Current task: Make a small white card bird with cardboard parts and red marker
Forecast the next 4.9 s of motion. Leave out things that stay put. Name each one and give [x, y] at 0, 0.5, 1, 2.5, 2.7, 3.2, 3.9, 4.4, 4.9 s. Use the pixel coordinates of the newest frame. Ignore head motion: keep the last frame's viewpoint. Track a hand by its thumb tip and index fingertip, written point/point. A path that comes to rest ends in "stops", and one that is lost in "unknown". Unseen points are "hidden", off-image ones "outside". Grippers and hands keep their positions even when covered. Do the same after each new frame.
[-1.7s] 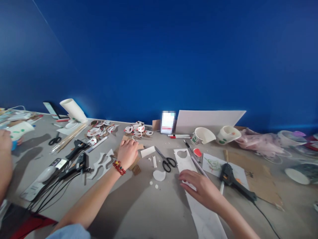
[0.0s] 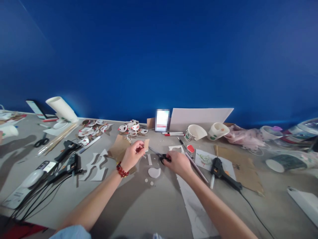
black-handled scissors: [160, 156] [170, 154] [165, 165] [166, 168] stops
small brown cardboard piece: [147, 145] [145, 145] [149, 147] [158, 150] stops
left hand: [146, 148]/[145, 148] [147, 147]/[143, 152] [152, 151]/[150, 155] [160, 155]/[160, 158] [160, 155]/[160, 158] [160, 155]/[158, 159] [160, 155]/[156, 160] stops
right hand: [166, 160]/[169, 160] [170, 157]/[171, 156] [167, 170]/[167, 173] [166, 180]/[170, 179] stops

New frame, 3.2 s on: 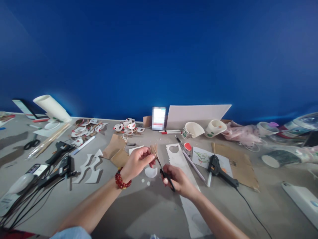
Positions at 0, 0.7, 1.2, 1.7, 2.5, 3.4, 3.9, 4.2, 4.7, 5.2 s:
small brown cardboard piece: [154, 150] [154, 150] [155, 150] [154, 150] [154, 151] [155, 151] [155, 152] [154, 153] [156, 156] [157, 158]

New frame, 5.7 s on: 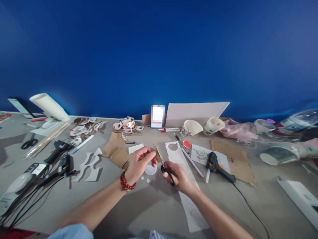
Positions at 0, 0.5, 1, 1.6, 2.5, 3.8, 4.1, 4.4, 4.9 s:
black-handled scissors: [163, 165] [163, 165] [162, 164] [163, 163] [162, 161] [174, 158] [165, 166] stops
small brown cardboard piece: [158, 157] [158, 157] [159, 157] [160, 157] [160, 157] [163, 154] [156, 145] [157, 146] [158, 147]
left hand: [156, 152]/[155, 159] [156, 153]/[156, 159] [158, 153]/[156, 160] [159, 153]/[158, 161] [160, 152]/[157, 159] [163, 158]/[160, 165] [155, 151]/[154, 156] [158, 153]/[156, 157] [157, 154]/[157, 158]
right hand: [162, 173]/[167, 175] [162, 172]/[167, 174] [162, 171]/[166, 174] [162, 168]/[165, 173] [161, 165]/[162, 170] [166, 163]/[169, 161] [165, 174]/[167, 173] [162, 175]/[167, 175] [159, 175]/[167, 174]

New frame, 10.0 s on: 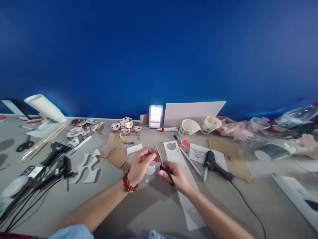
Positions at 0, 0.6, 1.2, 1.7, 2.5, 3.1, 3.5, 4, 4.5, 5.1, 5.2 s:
black-handled scissors: [162, 165] [163, 167] [162, 166] [162, 165] [162, 164] [162, 164] [162, 164] [160, 165] [169, 161] [167, 152] [166, 153]
left hand: [156, 153]/[156, 158] [155, 153]/[155, 158] [155, 153]/[156, 157] [156, 153]/[157, 156] [157, 154]/[160, 155] [157, 153]/[159, 157] [157, 153]/[159, 156] [153, 150]/[153, 154] [153, 151]/[151, 155] [138, 158]/[140, 154] [138, 161]/[140, 158]
right hand: [158, 172]/[167, 174] [159, 174]/[167, 176] [159, 174]/[166, 175] [159, 173]/[165, 175] [159, 171]/[163, 175] [158, 169]/[163, 174] [157, 168]/[163, 175] [158, 168]/[159, 175] [166, 161]/[174, 165] [168, 158]/[172, 153] [168, 158]/[171, 153]

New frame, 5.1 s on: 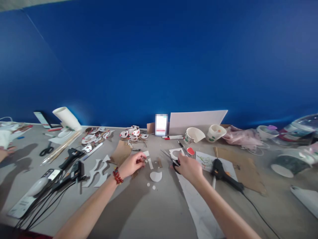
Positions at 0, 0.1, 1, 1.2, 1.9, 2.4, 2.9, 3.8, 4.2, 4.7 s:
black-handled scissors: [173, 160] [172, 160] [172, 163] [172, 164] [165, 154] stops
thin cardboard strip: [146, 145] [146, 145] [147, 144] [148, 146] [158, 162] [159, 163] [158, 162] [157, 162] [156, 162] [154, 165]
left hand: [145, 164]/[147, 160] [146, 168]/[148, 165] [146, 145]/[147, 147] [147, 147]/[148, 148] [158, 165]/[159, 165] [157, 165]/[158, 166] [156, 161]/[155, 164] [156, 161]/[155, 165] [152, 161]/[150, 166] [145, 173]/[144, 173]
right hand: [174, 166]/[178, 161] [174, 166]/[178, 160] [175, 168]/[177, 161] [176, 169]/[178, 162] [160, 162]/[163, 163] [161, 161]/[164, 166] [161, 160]/[164, 165] [161, 160]/[162, 165] [161, 161]/[161, 166] [157, 162]/[157, 167]

